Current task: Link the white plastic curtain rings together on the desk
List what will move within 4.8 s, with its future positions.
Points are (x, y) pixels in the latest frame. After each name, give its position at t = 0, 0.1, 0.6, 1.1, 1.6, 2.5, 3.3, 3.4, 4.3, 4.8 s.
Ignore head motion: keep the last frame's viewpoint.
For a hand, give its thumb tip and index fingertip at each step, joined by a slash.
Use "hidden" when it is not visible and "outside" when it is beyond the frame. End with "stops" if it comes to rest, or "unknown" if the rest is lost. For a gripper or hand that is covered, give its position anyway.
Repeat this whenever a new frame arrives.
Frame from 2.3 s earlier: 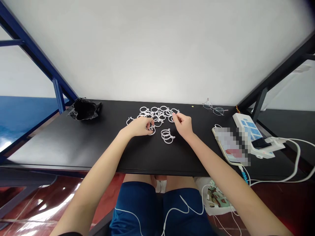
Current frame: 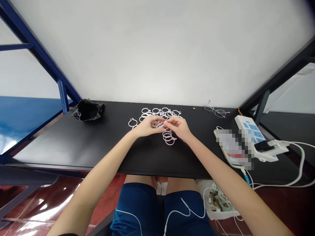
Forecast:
white plastic curtain ring: (159, 125) (159, 125) (159, 125) (155, 139) stops
white plastic curtain ring: hidden hidden hidden hidden (162, 124) (163, 123) (162, 125) (162, 125) (158, 129) (157, 136)
left hand: (165, 130)/(166, 123) (165, 132)/(166, 125) (164, 131)/(163, 127) (163, 140)/(163, 131) (159, 127)/(161, 128) (164, 129)/(164, 126) (167, 130)/(167, 123) (167, 130)/(168, 124) (165, 134)/(160, 129) (166, 130)/(158, 131)
right hand: (164, 124)/(165, 124) (164, 124)/(165, 126) (165, 121)/(164, 122) (171, 117)/(171, 120) (168, 123)/(168, 124) (167, 121)/(168, 121) (165, 123)/(166, 123) (165, 122)/(167, 124) (179, 114)/(179, 114) (174, 125)/(171, 124)

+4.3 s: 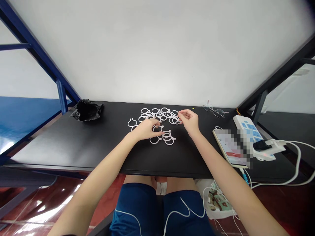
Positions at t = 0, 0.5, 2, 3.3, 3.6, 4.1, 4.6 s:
white plastic curtain ring: (157, 129) (156, 136) stops
white plastic curtain ring: (173, 121) (172, 121) (162, 121) (160, 121) (160, 127) (159, 130) (159, 131)
white plastic curtain ring: hidden hidden hidden (175, 121) (175, 121) (175, 121) (164, 118)
left hand: (165, 133)/(160, 129) (165, 130)/(158, 131) (166, 124)/(164, 120) (164, 125)/(162, 120) (163, 131)/(164, 125) (165, 133)/(165, 126) (164, 122)/(163, 116)
right hand: (178, 114)/(178, 114) (173, 125)/(170, 124) (167, 119)/(167, 119) (177, 111)/(175, 111) (181, 110)/(180, 111) (177, 122)/(177, 124) (165, 119)/(167, 121)

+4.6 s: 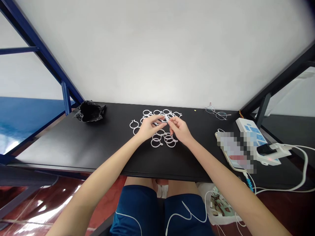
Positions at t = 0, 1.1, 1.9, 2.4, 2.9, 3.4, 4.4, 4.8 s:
white plastic curtain ring: (166, 121) (164, 126) (164, 125) (166, 125) (170, 130) (169, 132) hidden hidden
white plastic curtain ring: hidden hidden hidden hidden (143, 120) (147, 123) (165, 126) (164, 127)
left hand: (166, 124)/(165, 118) (166, 124)/(164, 124) (165, 123)/(165, 122) (166, 124)/(165, 123) (144, 117)/(147, 115) (150, 124)/(150, 124) (169, 131)/(170, 123) (169, 132)/(167, 125)
right hand: (167, 121)/(168, 123) (165, 125)/(166, 126) (163, 131)/(164, 123) (163, 131)/(165, 124) (167, 131)/(169, 127) (166, 131)/(167, 129) (168, 125)/(167, 124) (167, 126)/(167, 127)

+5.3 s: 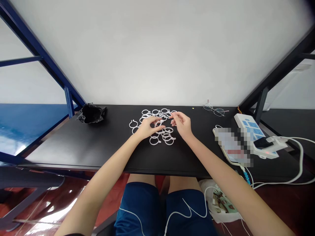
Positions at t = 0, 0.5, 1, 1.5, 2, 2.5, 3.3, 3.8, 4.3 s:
white plastic curtain ring: (136, 130) (136, 130) (136, 130) (142, 121) (140, 110) (160, 124) (160, 124) (157, 122) (158, 127)
left hand: (165, 127)/(162, 120) (168, 135)/(166, 127) (138, 122)/(141, 122) (145, 123)/(145, 124) (142, 110)/(140, 111) (161, 127)/(161, 125) (162, 132)/(162, 124) (160, 128)/(159, 121) (162, 134)/(162, 124)
right hand: (173, 113)/(170, 115) (176, 112)/(173, 115) (176, 112)/(174, 116) (176, 112)/(174, 116) (174, 114)/(173, 117) (161, 126)/(160, 123) (162, 124)/(163, 125) (179, 109)/(176, 112) (175, 111)/(173, 114)

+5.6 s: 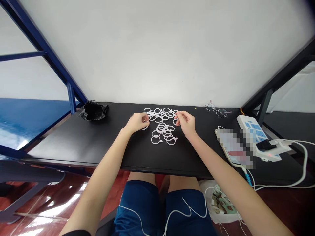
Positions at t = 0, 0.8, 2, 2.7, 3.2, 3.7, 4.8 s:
white plastic curtain ring: (145, 125) (162, 121) (167, 125) (167, 126) hidden hidden hidden
white plastic curtain ring: (135, 123) (135, 123) (135, 120) (148, 119) (162, 119) (162, 122) (162, 125)
left hand: (149, 123)/(148, 122) (161, 121)/(157, 120) (138, 116)/(138, 113) (131, 121)/(135, 116) (162, 125)/(158, 119) (166, 128)/(163, 123) (167, 128)/(165, 125)
right hand: (177, 112)/(175, 115) (161, 128)/(160, 119) (165, 126)/(166, 123) (164, 126)/(166, 124) (167, 121)/(167, 122) (168, 121)/(164, 121) (167, 124)/(172, 132)

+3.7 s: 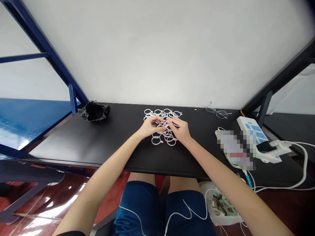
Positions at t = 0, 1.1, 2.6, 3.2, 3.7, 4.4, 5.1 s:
left hand: (166, 129)/(163, 123) (167, 129)/(165, 126) (161, 126)/(159, 130) (161, 126)/(159, 130) (153, 117)/(151, 124) (159, 127)/(157, 127) (157, 123)/(157, 125)
right hand: (168, 122)/(165, 122) (167, 125)/(172, 133) (164, 126)/(165, 131) (163, 126)/(164, 131) (179, 116)/(179, 116) (182, 126)/(181, 122) (181, 118)/(182, 119)

